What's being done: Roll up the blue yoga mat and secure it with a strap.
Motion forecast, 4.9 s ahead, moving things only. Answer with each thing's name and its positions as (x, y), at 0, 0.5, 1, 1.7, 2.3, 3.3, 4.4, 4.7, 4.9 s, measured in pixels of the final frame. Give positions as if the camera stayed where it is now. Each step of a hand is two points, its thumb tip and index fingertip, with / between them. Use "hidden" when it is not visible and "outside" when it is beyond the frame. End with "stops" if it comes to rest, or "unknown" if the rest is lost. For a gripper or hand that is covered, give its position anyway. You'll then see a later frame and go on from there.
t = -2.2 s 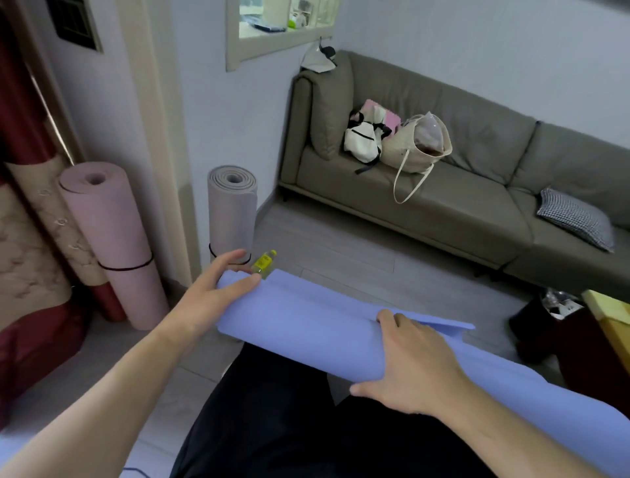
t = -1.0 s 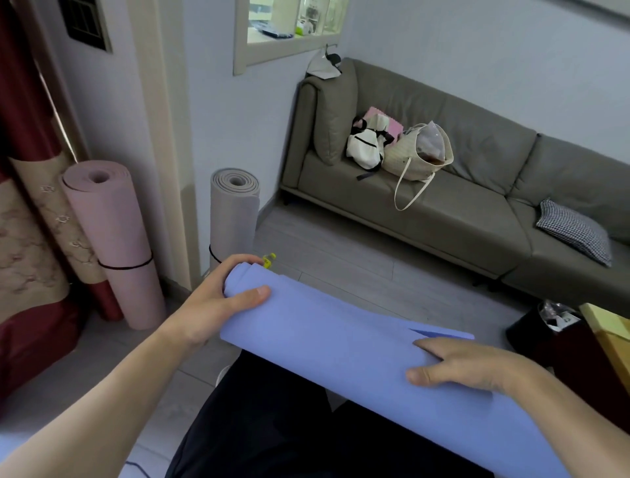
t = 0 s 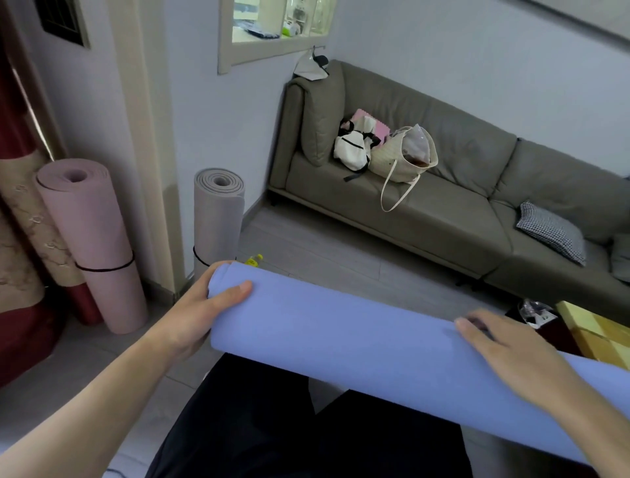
blue yoga mat: (408, 357) (424, 347) (427, 339) (428, 347) (422, 366) (430, 323) (426, 363) (392, 390) (392, 389)
left hand: (249, 282)/(249, 265) (292, 273)/(279, 260) (274, 279)/(272, 270) (283, 283)/(278, 269) (286, 300)/(282, 275) (295, 273)/(286, 242) (296, 364)/(312, 298) (318, 406)/(337, 356) (329, 402)/(346, 358)
right hand: (472, 316)/(460, 325) (415, 379)/(424, 305) (380, 352)/(376, 321) (395, 342)/(369, 329) (367, 380)/(364, 336) (422, 362)/(447, 312) (401, 392)/(412, 347) (379, 455)/(397, 386) (394, 458)/(404, 374)

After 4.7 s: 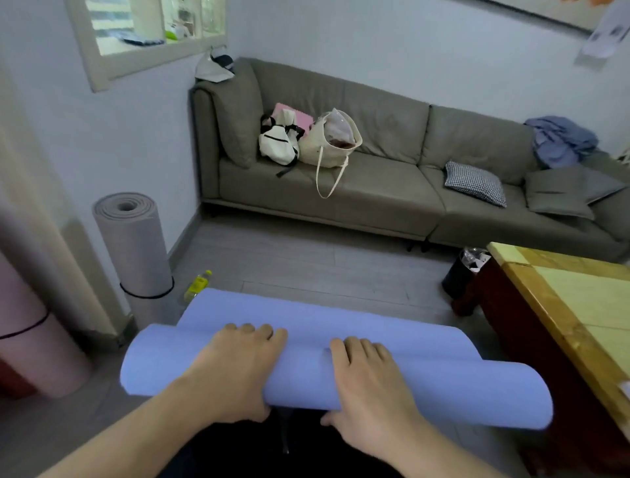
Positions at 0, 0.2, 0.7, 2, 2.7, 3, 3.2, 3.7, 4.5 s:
blue yoga mat: (330, 373) (328, 372) (332, 362) (313, 348) (312, 340) (313, 337) (315, 335) (307, 342) (307, 334)
left hand: (257, 413)/(270, 357) (266, 405)/(277, 356) (292, 391)/(305, 335) (298, 384)/(297, 338) (301, 372)/(307, 326) (298, 354)/(310, 312) (300, 359)/(307, 317) (295, 376)/(300, 345) (293, 358)/(303, 307)
right hand: (330, 438)/(337, 367) (340, 437)/(340, 354) (350, 404)/(364, 354) (329, 391)/(341, 335) (329, 385)/(328, 312) (326, 365)/(327, 321) (325, 376)/(332, 320) (318, 370)/(322, 324) (324, 361)/(324, 318)

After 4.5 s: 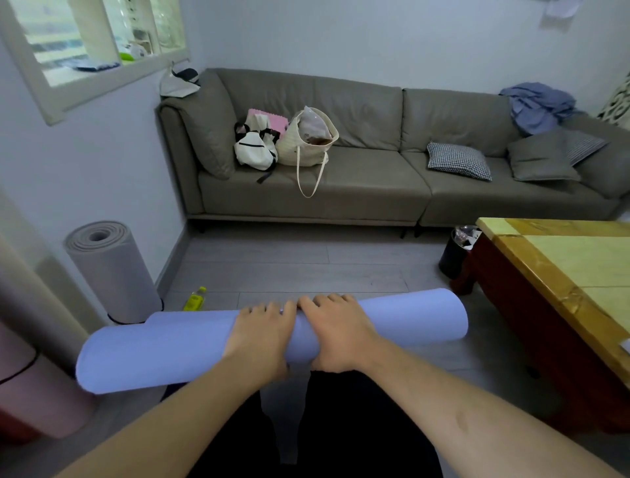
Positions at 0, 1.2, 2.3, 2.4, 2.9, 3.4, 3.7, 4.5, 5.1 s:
blue yoga mat: (293, 335) (288, 334) (284, 330) (281, 330) (279, 335) (275, 343) (282, 338) (280, 332) (278, 323)
left hand: (282, 362)/(287, 309) (282, 363)/(281, 322) (264, 361)/(273, 306) (265, 353)/(276, 304) (268, 371)/(273, 326) (272, 384)/(277, 341) (286, 377)/(284, 318) (284, 360)/(279, 312) (273, 345)/(280, 297)
right hand: (313, 360)/(308, 317) (310, 373)/(304, 308) (305, 353)/(300, 310) (303, 355)/(299, 310) (307, 360)/(301, 316) (296, 386)/(292, 311) (293, 377)/(300, 323) (306, 370)/(302, 312) (310, 361)/(304, 303)

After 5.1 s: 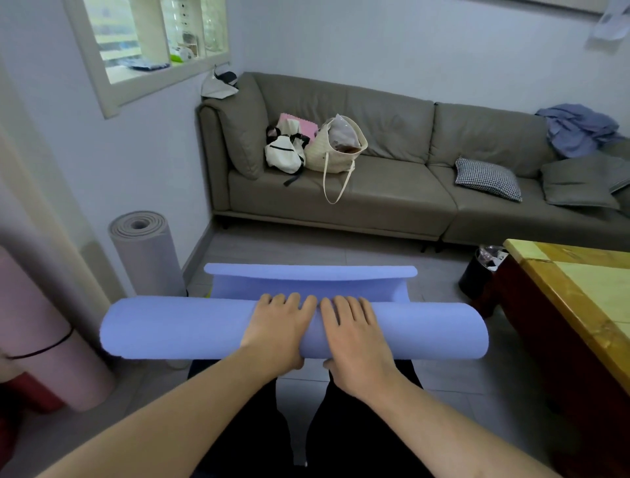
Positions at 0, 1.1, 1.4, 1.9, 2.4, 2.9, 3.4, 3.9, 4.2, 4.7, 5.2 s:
blue yoga mat: (303, 327) (303, 335) (304, 331) (303, 327) (300, 335) (301, 336) (300, 330) (298, 329) (296, 335) (293, 336) (285, 328)
left hand: (297, 349)/(307, 302) (312, 369)/(308, 318) (308, 365)/(302, 320) (312, 360)/(303, 314) (297, 364)/(305, 317) (305, 364)/(306, 317) (304, 357)/(305, 305) (304, 361)/(300, 316) (308, 370)/(301, 320) (302, 360)/(307, 309) (304, 359)/(300, 299)
right hand: (331, 369)/(329, 310) (322, 371)/(323, 316) (319, 365)/(324, 318) (332, 364)/(328, 311) (335, 368)/(325, 320) (330, 366)/(330, 324) (323, 361)/(325, 311) (331, 359)/(324, 305) (328, 369)/(326, 313) (338, 298)/(342, 270) (333, 257)/(343, 247)

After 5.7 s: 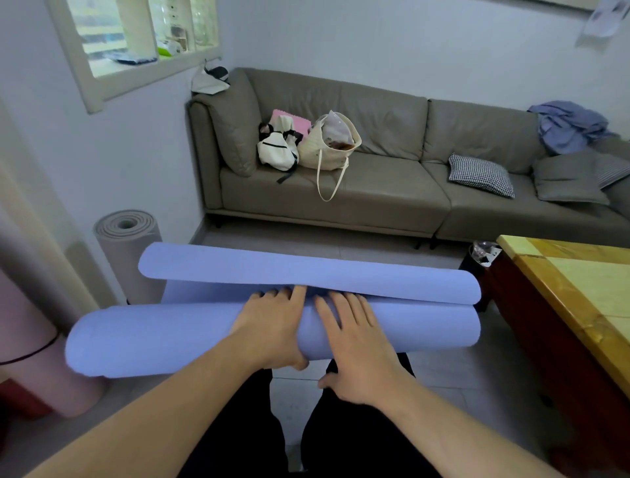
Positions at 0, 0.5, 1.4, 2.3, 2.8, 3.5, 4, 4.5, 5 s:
blue yoga mat: (285, 327) (286, 322) (287, 321) (290, 321) (289, 319) (289, 321) (290, 318) (296, 301) (255, 202)
left hand: (306, 358)/(303, 288) (298, 347)/(295, 272) (300, 347)/(291, 265) (287, 351)/(294, 291) (291, 354)/(293, 292) (284, 360)/(292, 313) (298, 349)/(302, 307) (314, 311)/(301, 335) (272, 191)/(233, 201)
right hand: (316, 386)/(321, 301) (319, 361)/(320, 296) (322, 358)/(320, 295) (321, 356)/(323, 308) (328, 345)/(316, 302) (325, 281)/(324, 290) (300, 363)/(310, 282) (312, 326)/(313, 279) (295, 276)/(311, 234)

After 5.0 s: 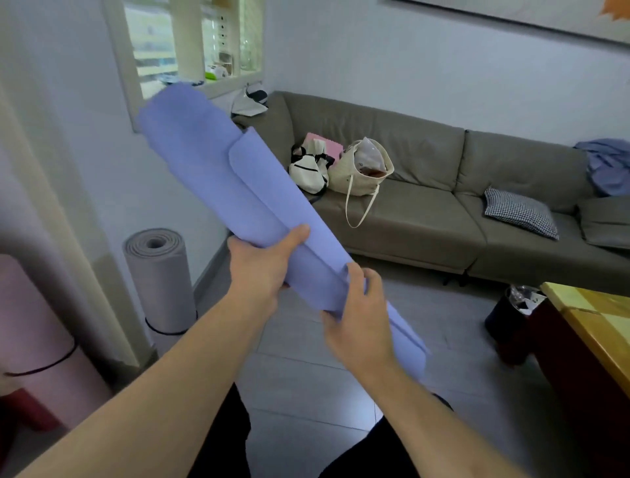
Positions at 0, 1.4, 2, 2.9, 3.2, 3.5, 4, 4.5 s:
blue yoga mat: (287, 235) (319, 302) (323, 311) (330, 306) (338, 305) (337, 291) (335, 294) (332, 300)
left hand: (307, 226)/(264, 231) (335, 318)/(314, 265) (334, 321)/(314, 278) (329, 324)/(321, 318) (332, 311)/(330, 308) (328, 301)/(327, 301) (332, 315)/(338, 308) (329, 309)/(330, 305)
right hand: (322, 317)/(344, 272) (317, 249)/(316, 262) (325, 257)/(325, 266) (315, 286)/(323, 262) (334, 283)/(342, 262) (332, 266)/(340, 245) (323, 277)/(335, 256) (323, 272)/(329, 252)

